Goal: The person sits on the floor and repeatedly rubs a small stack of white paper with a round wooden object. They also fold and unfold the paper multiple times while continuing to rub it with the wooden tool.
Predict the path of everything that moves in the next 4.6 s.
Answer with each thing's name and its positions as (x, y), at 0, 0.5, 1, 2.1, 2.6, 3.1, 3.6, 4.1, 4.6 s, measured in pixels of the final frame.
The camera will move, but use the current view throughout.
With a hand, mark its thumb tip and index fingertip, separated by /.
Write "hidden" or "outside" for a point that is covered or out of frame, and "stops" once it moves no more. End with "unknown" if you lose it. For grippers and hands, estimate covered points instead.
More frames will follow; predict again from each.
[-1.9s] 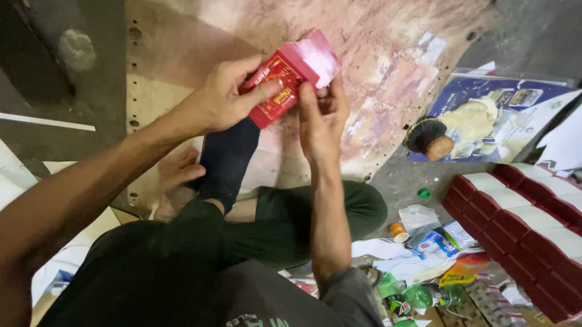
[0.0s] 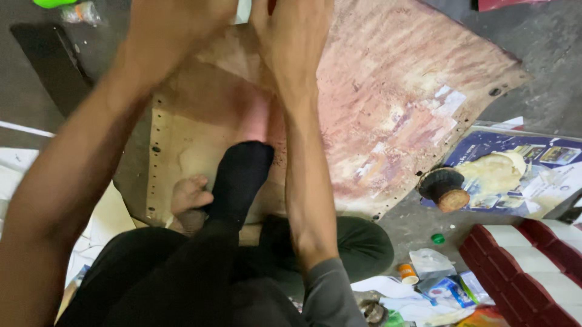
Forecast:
stack of white and red paper blanks: (243, 11) (315, 61) (304, 140) (303, 131) (291, 143) (295, 138) (301, 145) (309, 153) (322, 153)
right hand: outside/(274, 3) (301, 66)/(341, 29) (303, 142)/(357, 125) (288, 142)/(309, 128) (309, 163)/(303, 154) (308, 155)/(312, 151) (306, 157)/(314, 154) (312, 161)/(317, 157) (323, 164)/(355, 169)

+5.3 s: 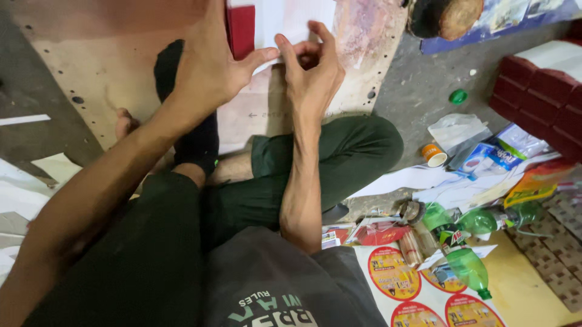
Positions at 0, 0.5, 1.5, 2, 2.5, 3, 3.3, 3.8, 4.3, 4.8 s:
stack of white and red paper blanks: (273, 25) (272, 14) (272, 12) (271, 11) (270, 20) (272, 19) (272, 15) (264, 7) (261, 15) (274, 20)
round wooden brush with black bristles: (447, 15) (447, 15) (447, 15) (447, 15) (514, 27) (476, 39) (443, 39) (279, 22) (319, 9) (375, 71)
left hand: (267, 54)/(242, 5) (239, 73)/(265, 45) (262, 55)/(279, 22) (258, 58)/(275, 24) (256, 59)/(263, 33) (260, 60)/(264, 30) (263, 54)/outside (257, 55)/outside (263, 66)/outside (252, 63)/(281, 33)
right hand: (278, 39)/(309, 24) (281, 25)/outside (279, 31)/outside (304, 27)/outside (525, 7)/outside (475, 17)/(507, 5) (420, 28)/(455, 6) (282, 44)/(316, 10) (310, 24)/outside (355, 51)/(390, 26)

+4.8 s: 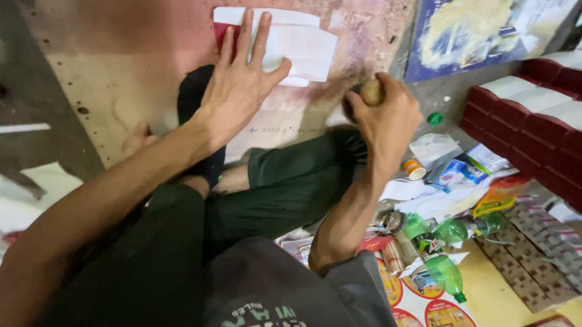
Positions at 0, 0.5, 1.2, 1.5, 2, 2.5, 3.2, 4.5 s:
round wooden brush with black bristles: (366, 95) (290, 61) (291, 68) (308, 63) (330, 72) (343, 79) (287, 77) (349, 52)
left hand: (255, 81)/(284, 57) (263, 79)/(265, 14) (263, 76)/(260, 9) (267, 82)/(265, 17) (259, 79)/(286, 57) (253, 77)/(281, 42) (257, 73)/(261, 11) (273, 74)/(292, 54)
right hand: (348, 76)/(379, 58) (298, 67)/(331, 41) (282, 64)/(308, 35) (297, 62)/(324, 37) (321, 63)/(347, 40) (329, 84)/(350, 57) (278, 67)/(303, 42) (331, 62)/(359, 48)

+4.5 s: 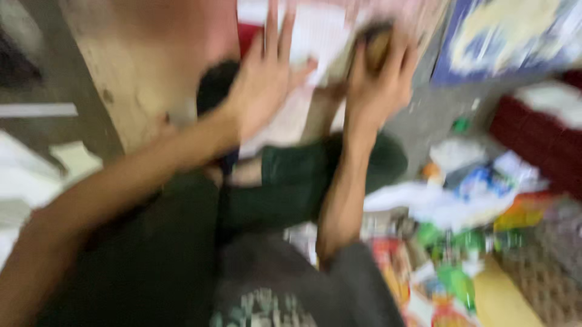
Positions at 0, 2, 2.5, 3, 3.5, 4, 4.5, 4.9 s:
stack of white and red paper blanks: (298, 36) hidden (314, 52) (289, 58) (259, 65) (260, 84) (259, 69) (242, 44)
round wooden brush with black bristles: (376, 49) (465, 51) stops
right hand: (355, 59)/(386, 45) (351, 80)/(359, 31) (298, 95)/(347, 71) (286, 101)/(320, 81) (274, 90)/(279, 76) (258, 87)/(263, 79) (294, 87)/(284, 85) (288, 85)/(288, 71)

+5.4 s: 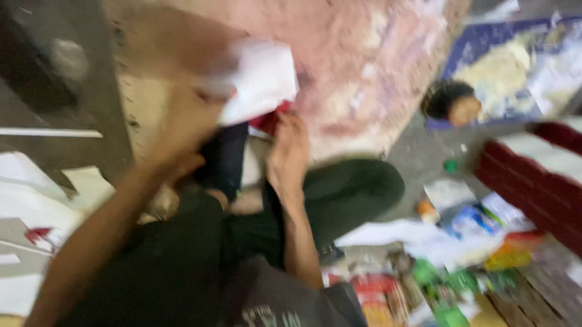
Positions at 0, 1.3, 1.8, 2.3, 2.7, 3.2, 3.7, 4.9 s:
stack of white and red paper blanks: (253, 80) (260, 102) (199, 62) (231, 78) (250, 101) (256, 105) (257, 114) (257, 89)
single white and red paper blank: hidden (270, 134) (254, 98) (268, 126) hidden hidden hidden hidden
left hand: (246, 108)/(241, 79) (239, 114)/(240, 89) (194, 81)/(180, 54) (207, 93)/(197, 63) (224, 107)/(230, 88) (236, 113)/(242, 96) (237, 102)/(235, 86) (231, 104)/(238, 78)
right hand: (294, 125)/(293, 112) (291, 127)/(291, 114) (294, 164)/(295, 161) (278, 130)/(288, 117) (278, 128)/(286, 116) (288, 125)/(287, 114) (289, 126)/(286, 118) (284, 125)/(285, 117)

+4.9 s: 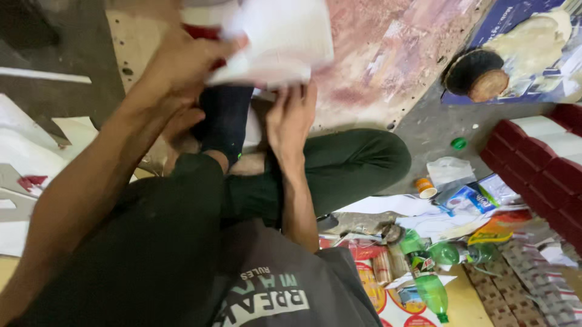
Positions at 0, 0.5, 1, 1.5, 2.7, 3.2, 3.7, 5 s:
stack of white and red paper blanks: (268, 41) (261, 48) (265, 59) (267, 64) (264, 60) (256, 57) (255, 58) (225, 22)
left hand: (239, 57)/(247, 26) (254, 66)/(253, 40) (252, 64)/(254, 40) (252, 63)/(248, 48) (239, 56)/(235, 28) (238, 54)/(236, 34) (235, 53)/(230, 23) (215, 37)/outside
right hand: (294, 85)/(295, 76) (299, 78)/(303, 64) (297, 87)/(295, 70) (295, 86)/(295, 73) (293, 87)/(292, 72) (291, 83)/(292, 65) (284, 79)/(279, 65) (283, 66)/(296, 57)

